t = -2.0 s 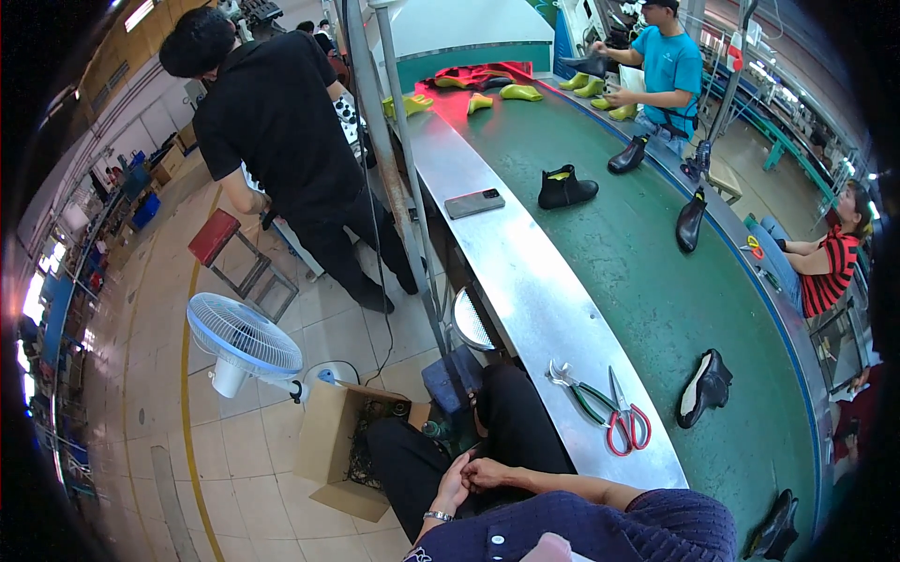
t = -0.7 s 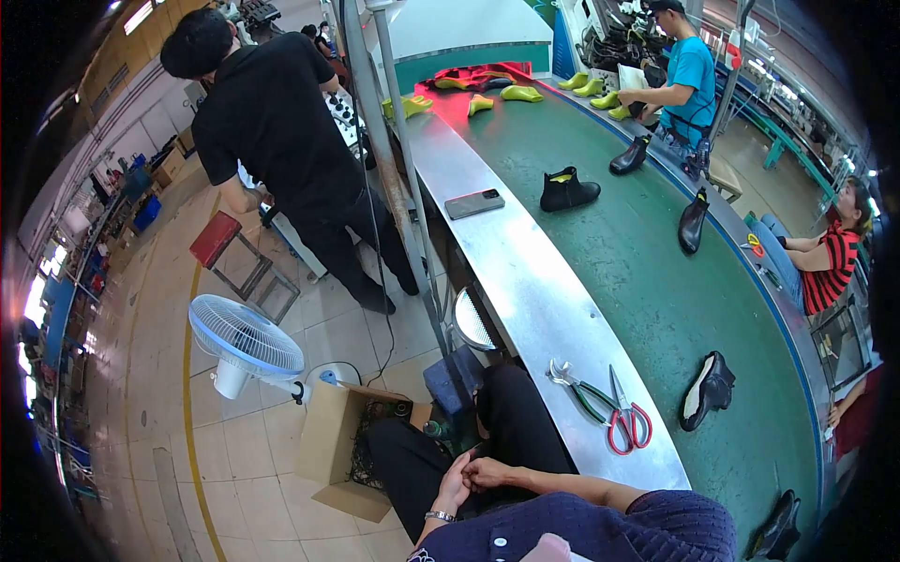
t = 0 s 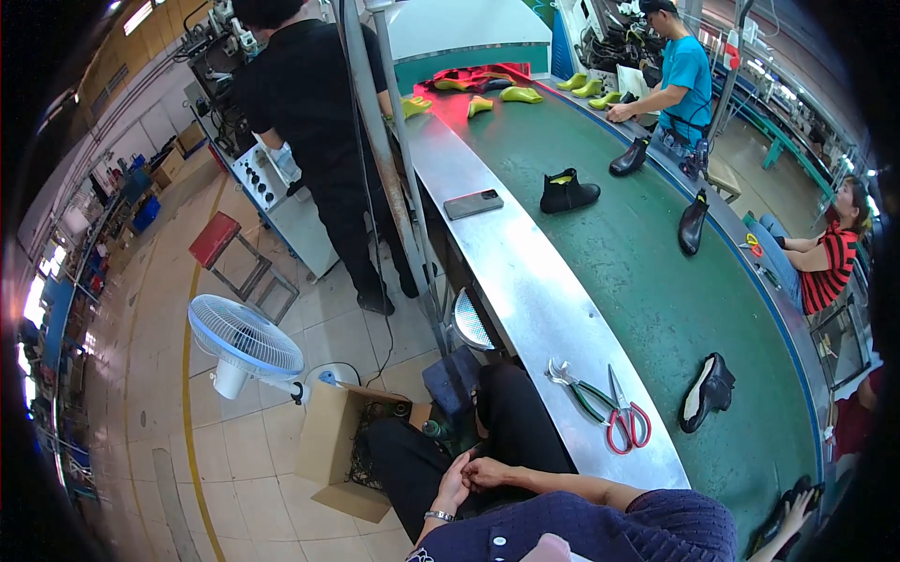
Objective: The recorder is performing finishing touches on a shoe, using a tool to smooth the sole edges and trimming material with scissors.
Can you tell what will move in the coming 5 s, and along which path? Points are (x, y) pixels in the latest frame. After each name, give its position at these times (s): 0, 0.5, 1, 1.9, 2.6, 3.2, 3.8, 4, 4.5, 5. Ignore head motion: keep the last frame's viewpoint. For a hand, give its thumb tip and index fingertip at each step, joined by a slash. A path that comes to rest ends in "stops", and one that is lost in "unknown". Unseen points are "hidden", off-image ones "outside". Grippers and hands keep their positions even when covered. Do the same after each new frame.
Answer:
black ankle boot on a last: (567, 194) (567, 194) (567, 194) (567, 194) (584, 206) (595, 236) (578, 435) (534, 445) (488, 453) (438, 487)
left hand: (464, 455)/(472, 450) (464, 456)/(473, 451) (463, 455)/(471, 450) (468, 459)/(476, 454) (476, 466)/(481, 463) (477, 461)/(482, 455) (548, 480)/(521, 397) (532, 478)/(505, 401) (493, 488)/(454, 425) (428, 461)/(427, 450)
right hand: (471, 480)/(469, 485) (471, 480)/(467, 484) (470, 480)/(467, 484) (478, 481)/(474, 487) (558, 221)/(563, 209) (605, 216)/(608, 217) (561, 360)/(563, 365) (532, 372)/(530, 376) (554, 368)/(551, 354) (587, 398)/(589, 378)

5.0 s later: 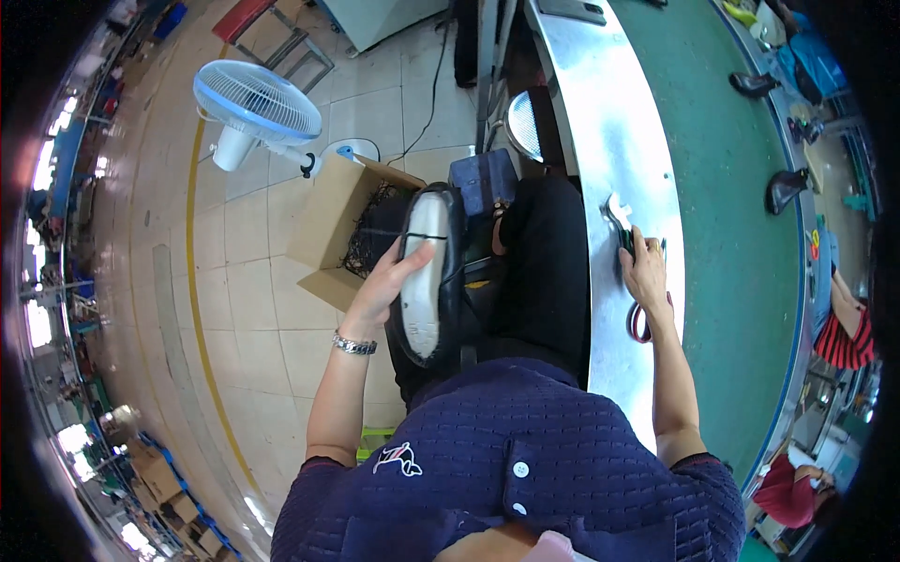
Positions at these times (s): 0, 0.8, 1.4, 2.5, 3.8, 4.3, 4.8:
black ankle boot on a last: (429, 275) (450, 266) stops
green-handled lasting pliers: (623, 232) (495, 235) (501, 228) (473, 204) (617, 224) stops
red-handled scissors: (643, 309) (643, 309) (643, 309) (643, 309) (651, 305) (487, 299) (488, 299)
left hand: (426, 245)/(428, 234) (448, 199)/(452, 181) (449, 208)/(456, 183) (448, 196)/(454, 171) (432, 232)/(423, 204) (437, 235)/(427, 225) (428, 236)/(421, 241)
right hand: (627, 248)/(636, 228) (487, 240)/(490, 206) (508, 248)/(500, 203) (491, 225)/(469, 172) (639, 321)/(644, 317) (521, 314)/(495, 333) (492, 305)/(499, 345)

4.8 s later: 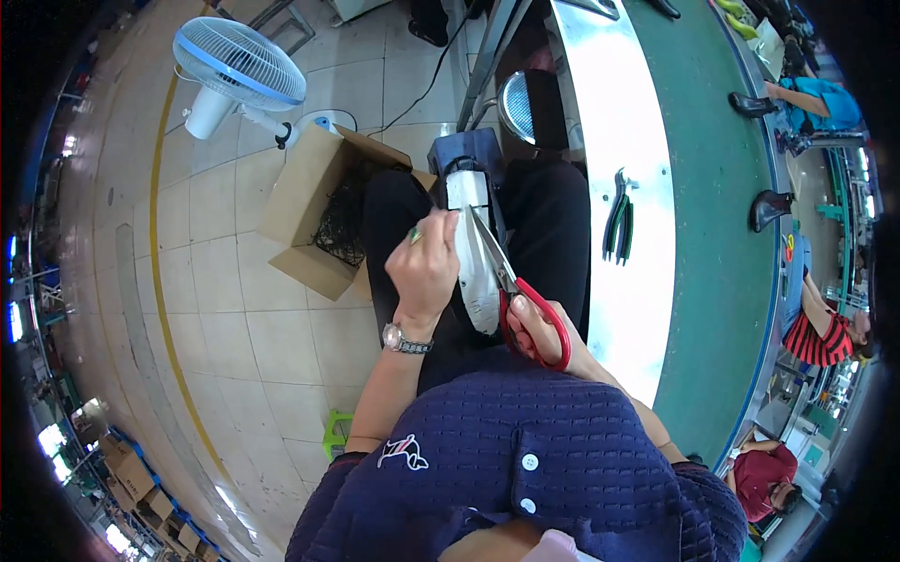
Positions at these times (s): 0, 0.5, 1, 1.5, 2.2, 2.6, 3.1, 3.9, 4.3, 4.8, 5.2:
black ankle boot on a last: (472, 250) (472, 249) (472, 249) (521, 200) (536, 153) (519, 183) (517, 175) (515, 172) (512, 171) (518, 165) (515, 162)
green-handled lasting pliers: (619, 215) (619, 215) (619, 215) (624, 201) (601, 178) (591, 201) (586, 167) (581, 159) (574, 145) (564, 167) (539, 162)
red-handled scissors: (516, 287) (534, 286) (647, 262) stops
left hand: (448, 216)/(439, 222) (243, 177)/(271, 173) (344, 192)/(312, 167) (556, 205)/(554, 169) (537, 179)/(516, 119) (534, 214)/(537, 152) (538, 204)/(537, 155) (541, 197)/(534, 151) (541, 197)/(534, 160) (522, 197)/(511, 136) (515, 191)/(506, 152)
right hand: (516, 293)/(517, 334) (537, 299)/(525, 322) (641, 271)/(657, 265) (614, 202)/(631, 193) (584, 191)/(572, 145) (578, 219)/(578, 176) (582, 178)/(585, 130) (575, 172)/(577, 127) (572, 175)/(568, 129) (566, 184)/(561, 136) (552, 178)/(542, 122)

